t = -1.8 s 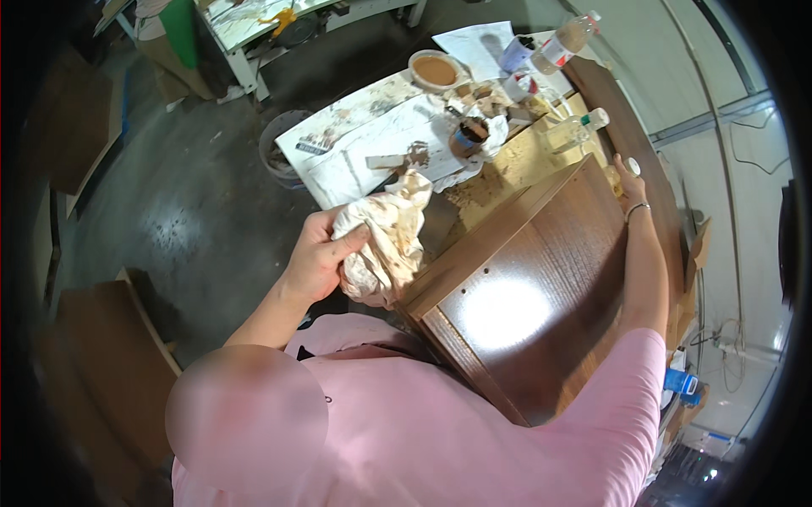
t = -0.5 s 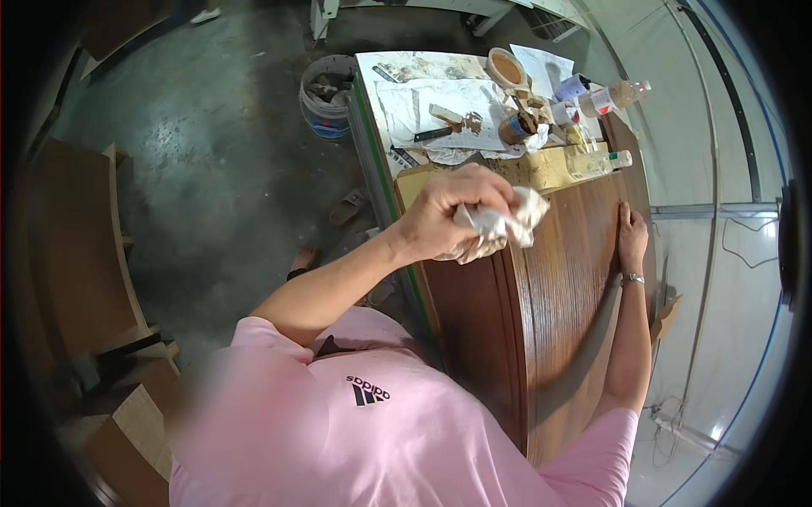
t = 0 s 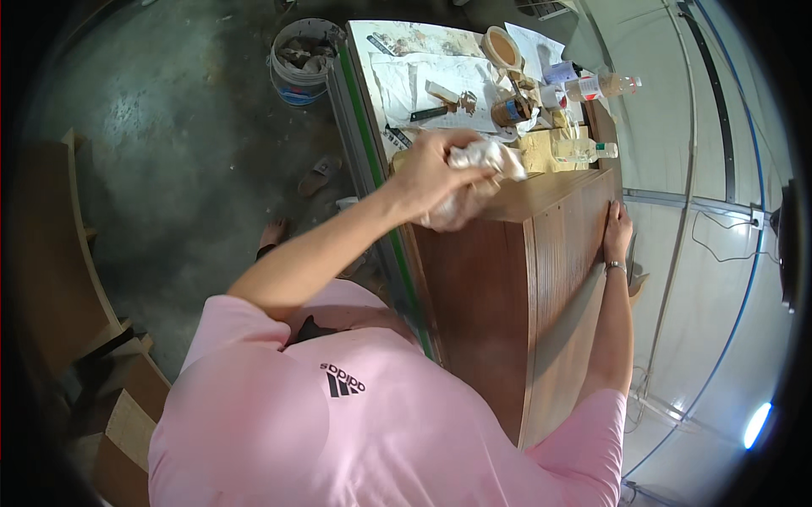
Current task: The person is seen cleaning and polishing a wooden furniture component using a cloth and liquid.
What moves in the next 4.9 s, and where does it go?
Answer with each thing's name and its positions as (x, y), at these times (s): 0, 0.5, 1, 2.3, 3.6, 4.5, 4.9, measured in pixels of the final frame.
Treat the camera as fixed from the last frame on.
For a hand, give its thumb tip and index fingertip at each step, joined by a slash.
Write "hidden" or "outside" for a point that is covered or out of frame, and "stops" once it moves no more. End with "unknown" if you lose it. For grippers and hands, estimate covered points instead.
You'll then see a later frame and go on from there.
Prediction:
stained white cloth: (472, 180) (502, 210) (499, 202) (602, 217) (584, 290) stops
dark wooden furniture component: (533, 304) (533, 307) (534, 305) (522, 322) (576, 287) stops
dark square sanding block: (464, 156) (464, 156) (464, 156) (464, 156) (592, 214) (530, 156) (553, 171)
left hand: (492, 178)/(498, 160) (519, 227)/(531, 200) (525, 222)/(531, 202) (608, 271)/(646, 226) (483, 223)/(540, 177) (463, 173)/(489, 145) (441, 102)/(448, 94)
right hand: (614, 198)/(610, 205) (616, 201)/(613, 206) (616, 200)/(613, 205) (642, 247)/(628, 207) (577, 300)/(589, 291) stops

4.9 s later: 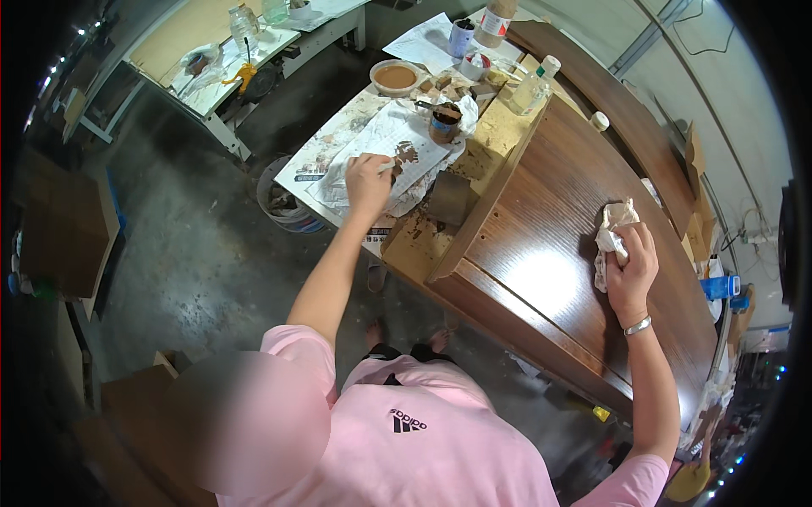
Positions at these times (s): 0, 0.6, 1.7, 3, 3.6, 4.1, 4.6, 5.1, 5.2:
stained white cloth: (613, 234) (614, 236) (612, 234) (612, 234) (610, 234) (611, 229) (607, 226) (610, 234) (579, 257)
small flat scraper blade: (383, 166) (501, 168) (462, 268) (436, 260) (456, 220) (440, 259) (488, 320) (478, 312) (418, 246)
left hand: (390, 172)/(389, 161) (486, 182)/(493, 161) (437, 271)/(467, 249) (408, 263)/(436, 244) (437, 213)/(452, 199) (405, 264)/(445, 250) (467, 317)/(505, 314) (460, 294)/(497, 284) (395, 246)/(416, 221)
right hand: (615, 251)/(619, 235) (616, 252)/(619, 237) (612, 251)/(618, 237) (611, 246)/(619, 234) (611, 246)/(618, 233) (611, 242)/(619, 231) (611, 237)/(618, 226) (609, 244)/(618, 228) (575, 260)/(590, 240)

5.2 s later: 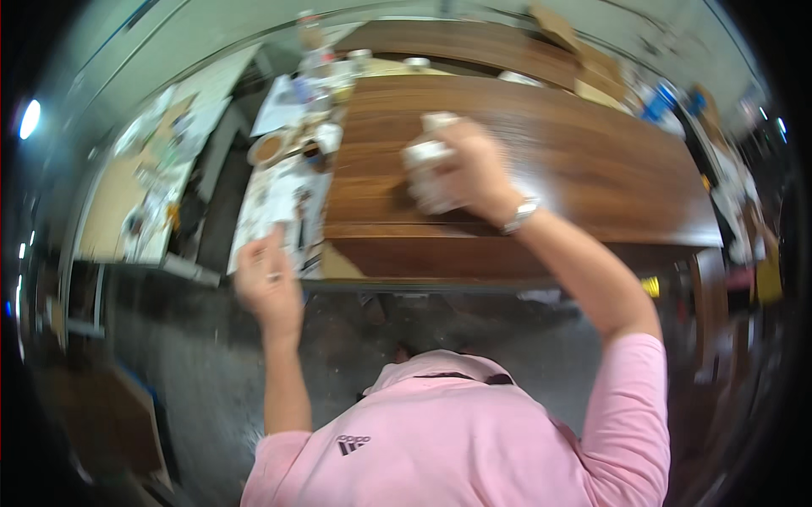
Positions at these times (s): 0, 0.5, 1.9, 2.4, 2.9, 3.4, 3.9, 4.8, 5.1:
stained white cloth: (431, 165) (629, 204) (601, 177) (379, 131) (365, 134) (401, 114) (416, 134) (371, 134) (330, 136)
small flat scraper blade: (277, 237) (314, 224) (277, 205) stops
left hand: (285, 252)/(280, 226) (308, 242)/(303, 212) (273, 205)/(269, 206) (362, 139)/(366, 128) (347, 96)/(351, 103) (331, 102)/(333, 109) (372, 105)/(371, 99) (370, 114)/(374, 104) (322, 119)/(319, 112)
right hand: (432, 170)/(426, 146) (637, 240)/(636, 216) (614, 167)/(610, 158) (418, 38)/(395, 61) (411, 106)/(425, 107) (566, 91)/(562, 82) (510, 122)/(505, 99) (446, 58)/(442, 57) (432, 90)/(434, 72)

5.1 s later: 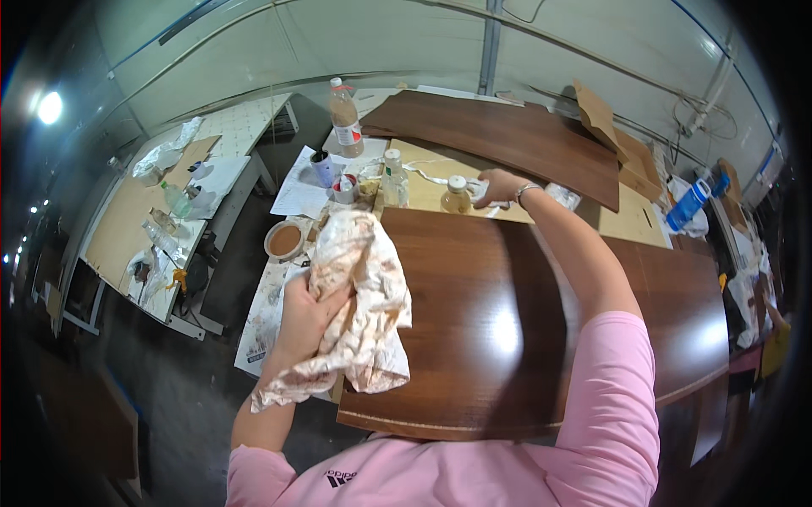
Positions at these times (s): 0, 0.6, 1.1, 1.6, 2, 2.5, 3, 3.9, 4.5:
stained white cloth: (359, 304) (403, 304) (388, 261) (390, 273) (393, 271) (392, 267) (356, 292) (400, 272) (472, 264)
white-capped bottle of yellowish liquid: (455, 199) (463, 189) (471, 196) (474, 173) (477, 179) (426, 183) (444, 195) (455, 193) (455, 193)
left hand: (352, 285)/(349, 268) (398, 284)/(398, 273) (387, 220)/(371, 191) (379, 211)/(394, 201) (382, 210)/(395, 205) (370, 205)/(385, 200) (447, 310)/(461, 280) (471, 289)/(492, 281) (541, 295)/(558, 288)
right hand: (474, 212)/(477, 184) (456, 185)/(457, 181) (440, 194)/(438, 185) (436, 202)/(439, 196) (437, 205)/(441, 200) (422, 189)/(427, 180) (426, 200)/(443, 191) (609, 244)/(611, 233) (619, 283)/(620, 262)

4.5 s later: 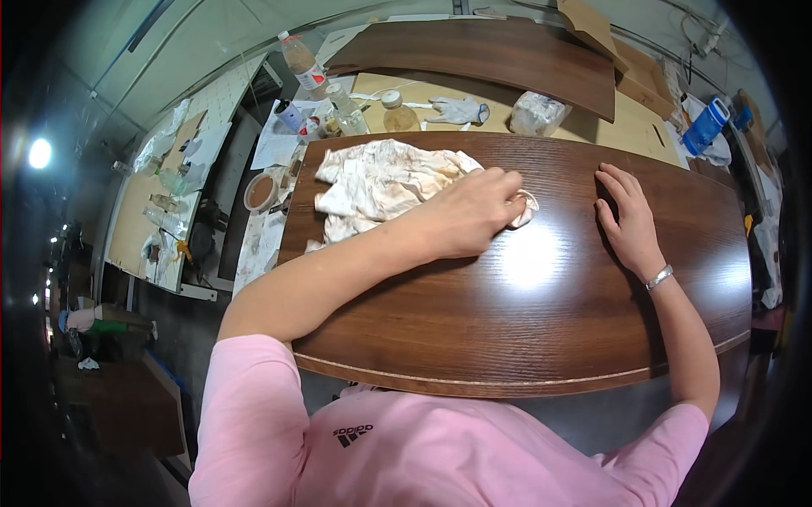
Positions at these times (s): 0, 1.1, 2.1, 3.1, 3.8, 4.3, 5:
stained white cloth: (393, 185) (272, 215) (366, 162) (517, 167) (565, 228) (677, 263) (697, 186)
left hand: (488, 216)/(509, 206) (303, 201)/(317, 189) (491, 205)/(508, 172) (610, 210)/(616, 173) (619, 245)/(631, 212) (701, 325)/(716, 295) (735, 240)/(739, 213)
right hand: (603, 202)/(603, 175) (623, 304)/(628, 273) (618, 305)/(627, 275) (713, 281)/(718, 272) (738, 263)/(738, 272) (739, 265)/(738, 269) (755, 257)/(732, 265)

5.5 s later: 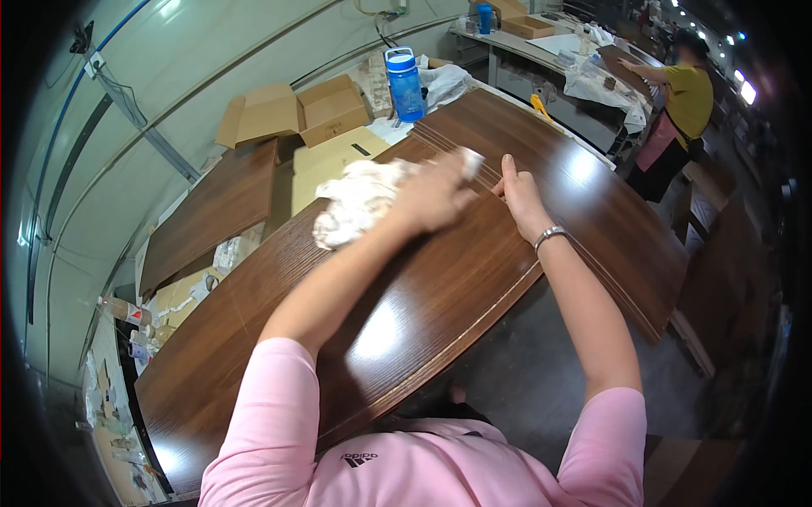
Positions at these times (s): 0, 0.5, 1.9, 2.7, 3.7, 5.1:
stained white cloth: (368, 200) (229, 288) (225, 324) (362, 335) (270, 408) (204, 350)
left hand: (470, 195)/(457, 158) (307, 262)/(287, 225) (304, 316)/(292, 272) (463, 365)/(491, 321) (346, 453)/(366, 427) (257, 333)/(262, 327)
right hand: (505, 157)/(494, 194) (486, 180)/(493, 193) (550, 259)/(558, 240) (513, 224)/(515, 194) (527, 208)/(528, 194) (526, 212)/(530, 201)

